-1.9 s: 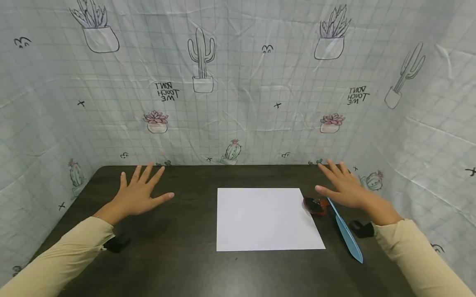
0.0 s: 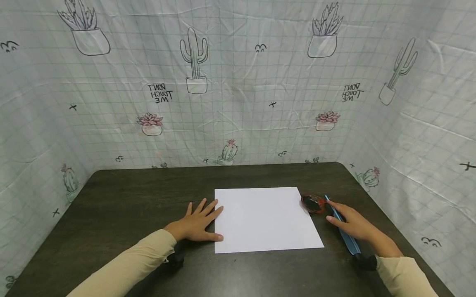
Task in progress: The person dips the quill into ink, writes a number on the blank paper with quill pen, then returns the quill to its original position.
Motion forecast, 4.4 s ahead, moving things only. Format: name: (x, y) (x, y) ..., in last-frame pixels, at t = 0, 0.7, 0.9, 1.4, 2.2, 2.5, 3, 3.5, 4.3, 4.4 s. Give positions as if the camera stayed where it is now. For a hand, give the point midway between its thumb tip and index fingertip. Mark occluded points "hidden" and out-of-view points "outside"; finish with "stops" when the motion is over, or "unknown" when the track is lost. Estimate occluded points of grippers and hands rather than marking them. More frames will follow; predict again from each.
blue feather quill pen: (342, 227) (341, 227) (340, 226) (339, 227) (337, 214) (339, 214) (349, 210) (360, 202) (353, 193) (352, 192)
right hand: (334, 209) (336, 209) (335, 210) (336, 207) (340, 194) (341, 193) (340, 193) (337, 191) (329, 196) (330, 196)

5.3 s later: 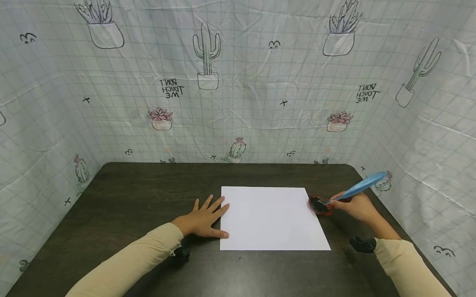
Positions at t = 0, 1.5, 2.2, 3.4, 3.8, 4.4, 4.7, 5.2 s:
blue feather quill pen: (355, 190) (346, 190) (347, 190) (347, 191) (348, 192) (348, 196) (347, 195) (344, 191)
right hand: (337, 201) (331, 202) (331, 202) (331, 203) (331, 202) (331, 205) (330, 204) (324, 197)

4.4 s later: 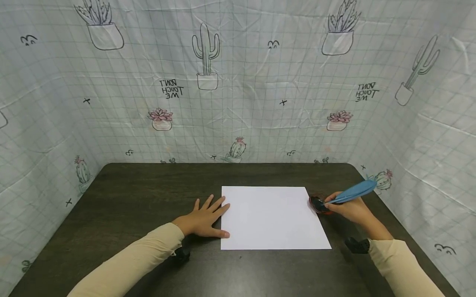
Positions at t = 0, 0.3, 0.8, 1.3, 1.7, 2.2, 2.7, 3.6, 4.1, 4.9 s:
blue feather quill pen: (348, 195) (347, 194) (344, 189) (321, 188) (308, 189) (299, 188) (297, 188) (296, 188) (295, 189) (289, 192)
right hand: (331, 204) (331, 203) (324, 196) (303, 194) (291, 195) (284, 194) (284, 194) (283, 195) (283, 196) (276, 200)

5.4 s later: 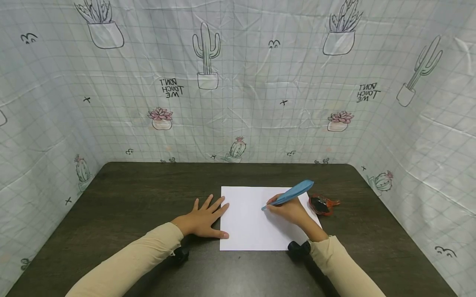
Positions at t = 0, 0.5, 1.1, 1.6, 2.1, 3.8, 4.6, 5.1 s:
blue feather quill pen: (287, 196) (288, 199) (294, 202) (300, 204) (305, 202) (289, 201) (292, 198) (311, 193)
right hand: (275, 204) (275, 211) (281, 216) (287, 216) (291, 212) (275, 209) (277, 206) (292, 197)

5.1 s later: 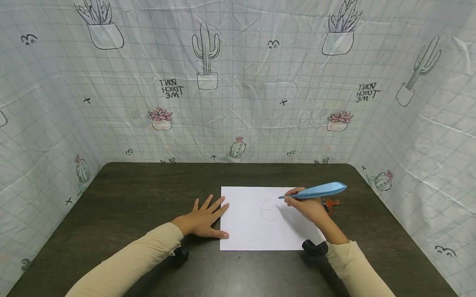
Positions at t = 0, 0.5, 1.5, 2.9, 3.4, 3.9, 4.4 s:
blue feather quill pen: (311, 193) (341, 193) (359, 206) (346, 211) (346, 217) (352, 223) (352, 227)
right hand: (292, 196) (318, 192) (344, 195) (356, 190) (351, 195) (348, 203) (346, 207)

